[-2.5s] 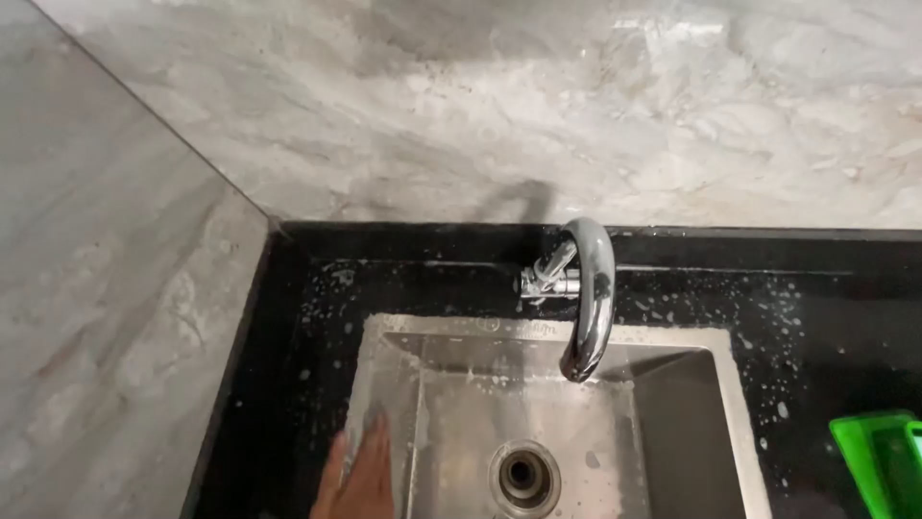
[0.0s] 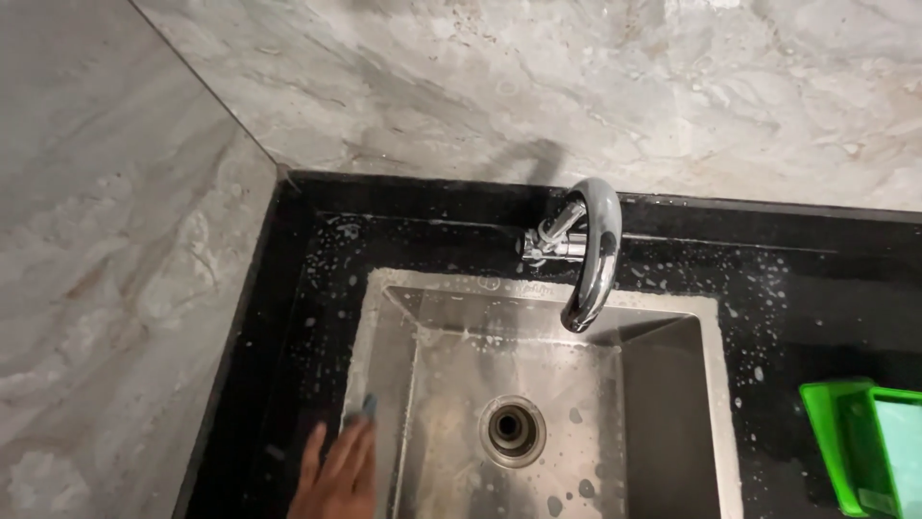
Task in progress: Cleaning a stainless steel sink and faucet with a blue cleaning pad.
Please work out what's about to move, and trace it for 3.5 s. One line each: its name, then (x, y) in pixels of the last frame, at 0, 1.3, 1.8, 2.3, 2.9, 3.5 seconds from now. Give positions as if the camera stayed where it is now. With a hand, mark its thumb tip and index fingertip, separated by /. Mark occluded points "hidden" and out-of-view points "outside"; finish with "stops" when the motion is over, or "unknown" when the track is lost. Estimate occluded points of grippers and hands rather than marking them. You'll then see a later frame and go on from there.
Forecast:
blue cleaning pad: (363, 411) (368, 384) hidden hidden (398, 451) (386, 466)
left hand: (369, 467)/(369, 442) (365, 426)/(369, 404) (404, 457)/(392, 461) (400, 455)/(387, 460) (408, 393)/(413, 381) (407, 389)/(413, 376)

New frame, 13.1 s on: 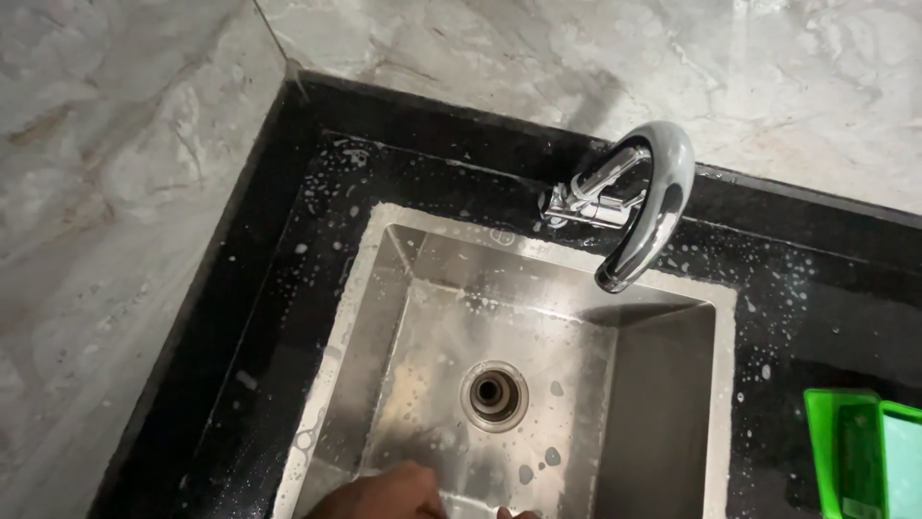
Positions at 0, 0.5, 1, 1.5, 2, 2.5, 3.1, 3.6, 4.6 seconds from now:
blue cleaning pad: hidden hidden outside outside outside outside outside outside (463, 514)

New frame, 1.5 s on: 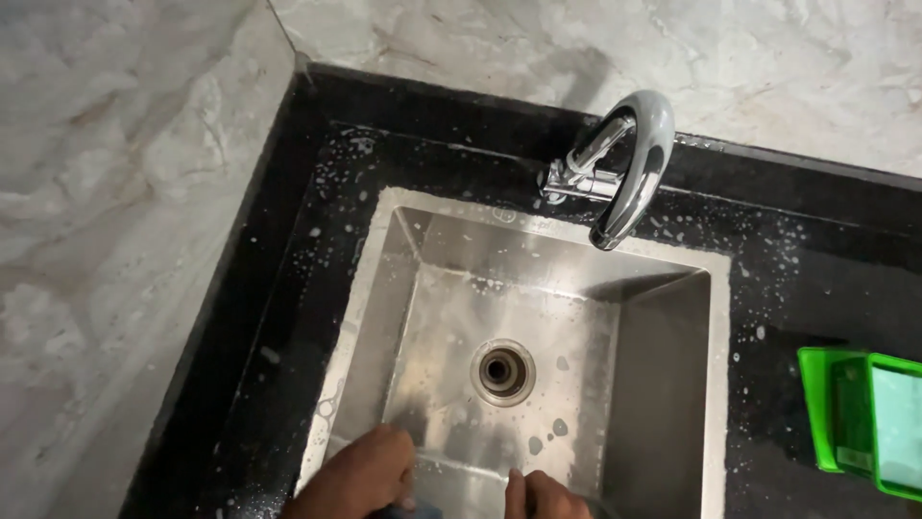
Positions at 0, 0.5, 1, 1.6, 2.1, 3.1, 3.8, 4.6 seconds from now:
blue cleaning pad: (409, 512) (414, 514) (412, 516) (409, 518) (432, 508) (469, 492) (498, 507) outside
left hand: (415, 507)/(406, 490) (423, 517)/(404, 504) outside (383, 481)/(407, 466) (385, 465)/(398, 452) outside (482, 493)/(509, 489) outside/(500, 515)
right hand: (519, 473)/(529, 498) (513, 471)/(527, 501) (480, 482)/(487, 482) outside (385, 515)/(389, 490) (555, 478)/(568, 484) (561, 473)/(571, 493) (517, 518)/(515, 509)

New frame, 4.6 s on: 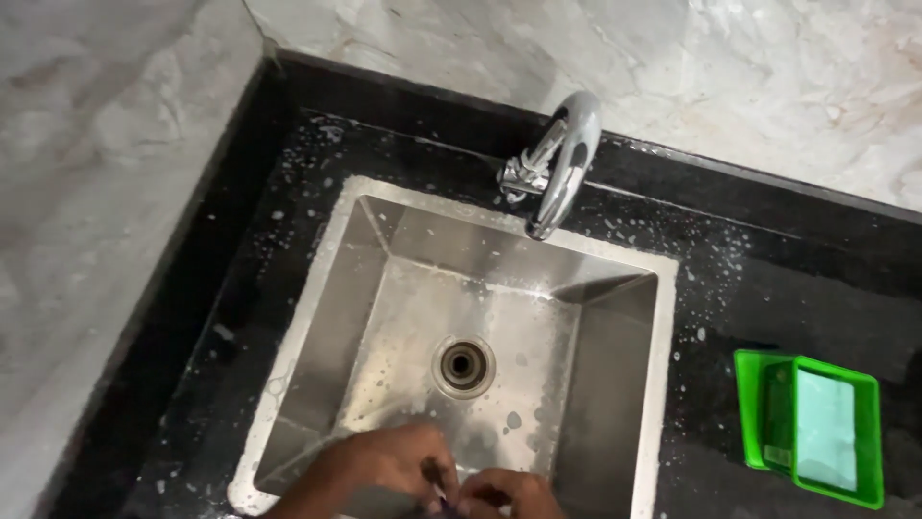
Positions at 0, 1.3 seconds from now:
blue cleaning pad: (438, 510) outside
left hand: (428, 512)/(450, 501) (383, 493)/(392, 481)
right hand: (468, 505)/(468, 496) outside

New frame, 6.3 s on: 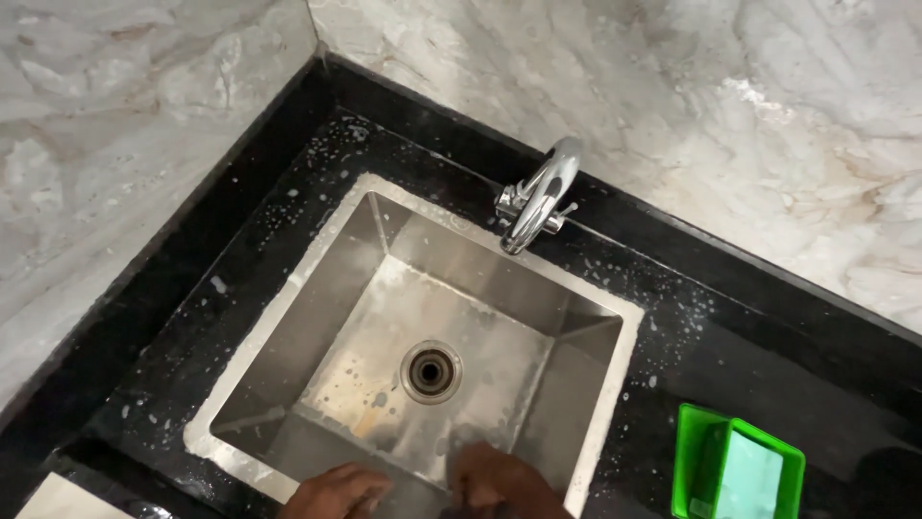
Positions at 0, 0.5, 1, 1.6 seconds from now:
left hand: (371, 495)/(383, 479) (398, 497)/(410, 483) outside outside

